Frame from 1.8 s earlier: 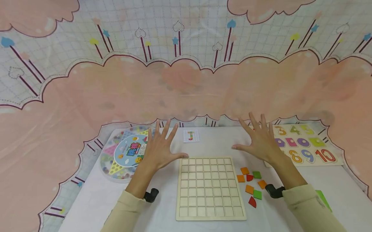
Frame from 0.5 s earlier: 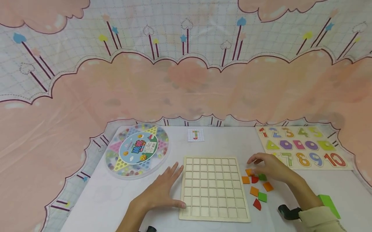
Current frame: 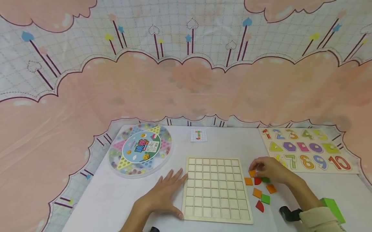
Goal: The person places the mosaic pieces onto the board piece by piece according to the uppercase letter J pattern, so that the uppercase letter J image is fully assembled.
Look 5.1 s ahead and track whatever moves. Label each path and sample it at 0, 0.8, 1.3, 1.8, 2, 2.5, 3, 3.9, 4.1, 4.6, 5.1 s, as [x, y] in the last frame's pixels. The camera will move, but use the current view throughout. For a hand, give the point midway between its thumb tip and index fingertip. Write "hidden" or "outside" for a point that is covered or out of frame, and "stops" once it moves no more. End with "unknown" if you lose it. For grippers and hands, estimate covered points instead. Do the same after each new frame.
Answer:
orange square mosaic tile: [253, 173] [252, 174] [248, 166] [230, 169] [223, 166] [209, 167] stops
right hand: [247, 174] [248, 175] [242, 166] [225, 168] [218, 167] [205, 168] [202, 170] [202, 169] [202, 170] [202, 170] [206, 162]

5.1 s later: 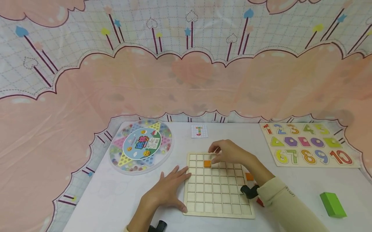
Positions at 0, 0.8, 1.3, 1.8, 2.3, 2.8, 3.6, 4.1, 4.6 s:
green square mosaic tile: [266, 174] [266, 174] [266, 174] [266, 174] [267, 174] [269, 175] [270, 170] [255, 165] [231, 161]
right hand: [207, 159] [245, 152] [256, 163] [259, 174] [259, 177] [260, 178] [259, 174] [246, 167] [225, 162]

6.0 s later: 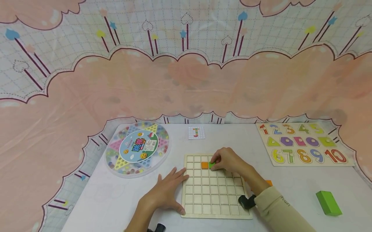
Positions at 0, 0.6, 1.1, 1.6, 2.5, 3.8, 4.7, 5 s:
right hand: [207, 167] [208, 167] [208, 167] [208, 167] [237, 159] [258, 196] stops

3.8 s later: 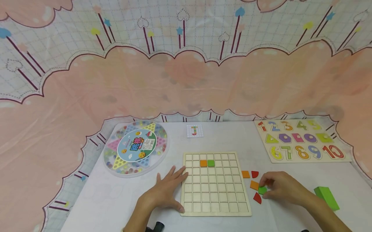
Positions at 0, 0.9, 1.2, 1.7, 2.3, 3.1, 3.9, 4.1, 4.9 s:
orange square mosaic tile: hidden hidden hidden [268, 183] [262, 172] [227, 156] [219, 163] stops
right hand: [257, 193] [257, 193] [257, 193] [261, 186] [254, 175] [222, 159] [214, 163] stops

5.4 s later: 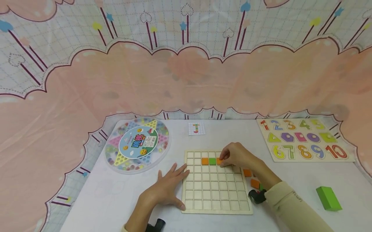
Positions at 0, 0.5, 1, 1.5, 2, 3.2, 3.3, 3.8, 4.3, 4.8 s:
orange square mosaic tile: [248, 173] [248, 173] [248, 173] [248, 173] [247, 173] [241, 165] [239, 165] [228, 164] [220, 165] [213, 169]
right hand: [217, 163] [219, 155] [236, 162] [241, 171] [241, 174] [236, 166] [234, 166] [223, 164] [215, 166] [209, 170]

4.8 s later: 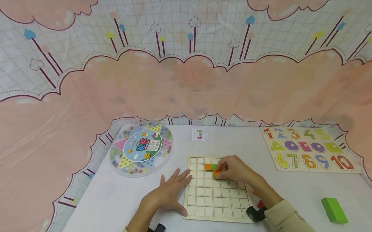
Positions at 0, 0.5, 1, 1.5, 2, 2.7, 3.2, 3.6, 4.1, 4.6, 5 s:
right hand: [212, 175] [211, 177] [211, 177] [212, 177] [215, 169] [241, 177] [259, 193] [263, 198] [256, 193] [253, 192] [261, 196]

